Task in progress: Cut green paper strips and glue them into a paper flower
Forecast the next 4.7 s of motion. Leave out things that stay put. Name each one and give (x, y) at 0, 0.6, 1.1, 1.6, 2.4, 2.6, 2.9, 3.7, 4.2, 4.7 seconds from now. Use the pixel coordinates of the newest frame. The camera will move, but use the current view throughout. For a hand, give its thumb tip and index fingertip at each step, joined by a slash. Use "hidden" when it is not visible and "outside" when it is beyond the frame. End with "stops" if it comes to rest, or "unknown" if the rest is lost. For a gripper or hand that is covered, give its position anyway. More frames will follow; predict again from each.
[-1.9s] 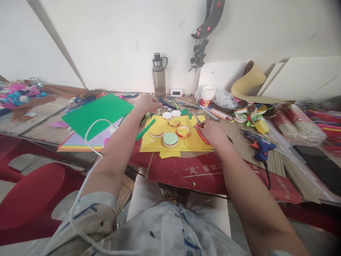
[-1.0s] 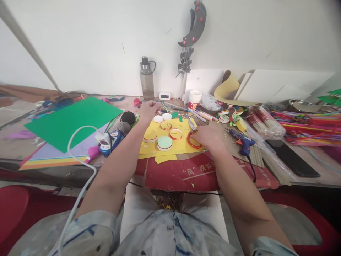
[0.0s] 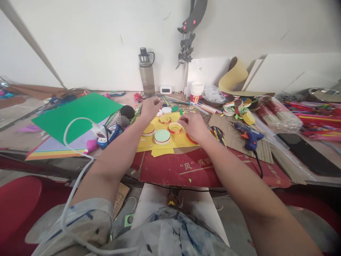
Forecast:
paper ring with yellow disc face: (165, 119) (165, 119) (166, 119) (167, 117) (168, 113) (170, 110) (172, 107) stops
left hand: (163, 102)/(161, 107) (164, 116)/(164, 114) (163, 120)/(164, 119) (165, 120)/(164, 117) (167, 118)/(165, 114) (170, 115)/(166, 112) (175, 112)/(174, 108) (176, 99)/(179, 107) (179, 101)/(180, 109) unknown
right hand: (179, 121)/(179, 123) (177, 119)/(176, 119) (175, 117)/(173, 118) (177, 114)/(177, 112) (169, 116)/(169, 110) (173, 111)/(171, 109) (176, 108)/(173, 103) (179, 107)/(176, 103) (181, 106)/(177, 103) (178, 106)/(177, 106)

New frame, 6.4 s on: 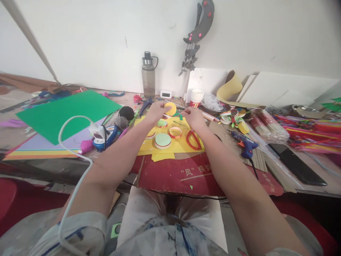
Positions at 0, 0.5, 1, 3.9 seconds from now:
small green paper strip: (177, 114) (177, 114) (177, 114) (177, 103)
paper ring with yellow disc face: (170, 109) (168, 108) (166, 117) (163, 124)
left hand: (172, 107)/(171, 108) (170, 107)/(168, 105) (168, 115)/(167, 115) (163, 119)/(165, 119)

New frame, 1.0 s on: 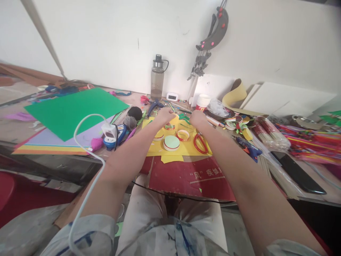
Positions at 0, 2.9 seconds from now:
small green paper strip: (183, 117) (185, 106)
paper ring with yellow disc face: (174, 119) (170, 126)
right hand: (188, 119)/(190, 117) (182, 108)/(186, 109)

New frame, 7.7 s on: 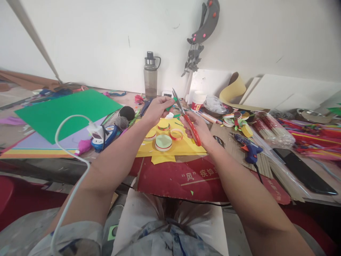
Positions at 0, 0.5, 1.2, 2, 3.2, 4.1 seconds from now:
small green paper strip: (175, 101) (174, 100) (173, 100) (169, 100) (169, 100) (167, 103)
left hand: (179, 99)/(172, 106) (177, 99)/(170, 105) (174, 99)/(166, 103) (169, 96)/(162, 99) (169, 100)/(163, 101) (168, 103)/(161, 102)

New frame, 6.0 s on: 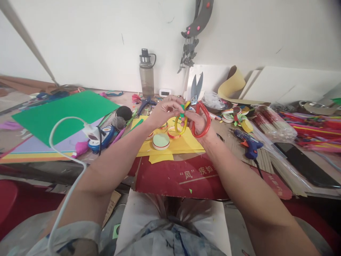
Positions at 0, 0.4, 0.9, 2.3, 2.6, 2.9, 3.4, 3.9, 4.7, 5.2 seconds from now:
red and yellow handled scissors: (194, 109) (198, 106) (190, 109) hidden hidden (183, 116) (184, 117) (189, 112) (184, 114) (184, 115)
small green paper strip: (182, 111) (188, 108) (174, 94) (171, 94) (172, 94) (172, 94) (172, 95) (168, 98) (172, 97) (171, 98)
left hand: (186, 115)/(178, 111) (189, 110)/(181, 115) (178, 99)/(171, 102) (175, 98)/(169, 100) (176, 98)/(170, 100) (177, 98)/(170, 101) (177, 98)/(170, 100) (173, 104)/(164, 103) (173, 100)/(171, 100) (169, 100)/(169, 98)
right hand: (182, 109)/(185, 108) (184, 107)/(193, 107) (178, 117)/(180, 104) unknown

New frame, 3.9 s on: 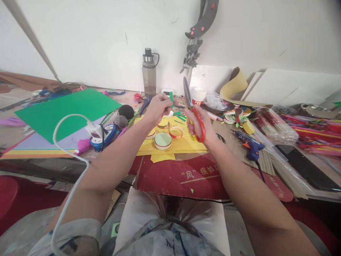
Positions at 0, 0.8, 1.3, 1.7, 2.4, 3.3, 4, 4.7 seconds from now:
red and yellow handled scissors: (192, 112) (187, 114) (187, 115) (188, 113) (185, 116) (185, 116) (185, 117) hidden
left hand: (176, 103)/(167, 102) (176, 100)/(173, 99) (172, 99)/(172, 97) (172, 98)/(171, 97) (176, 100)/(173, 101) (177, 101)/(176, 102) (178, 101)/(176, 103) (170, 100)/(167, 99)
right hand: (180, 106)/(190, 114) (177, 110)/(182, 119) (177, 109)/(184, 120) (177, 110)/(183, 118) (175, 112)/(179, 120) stops

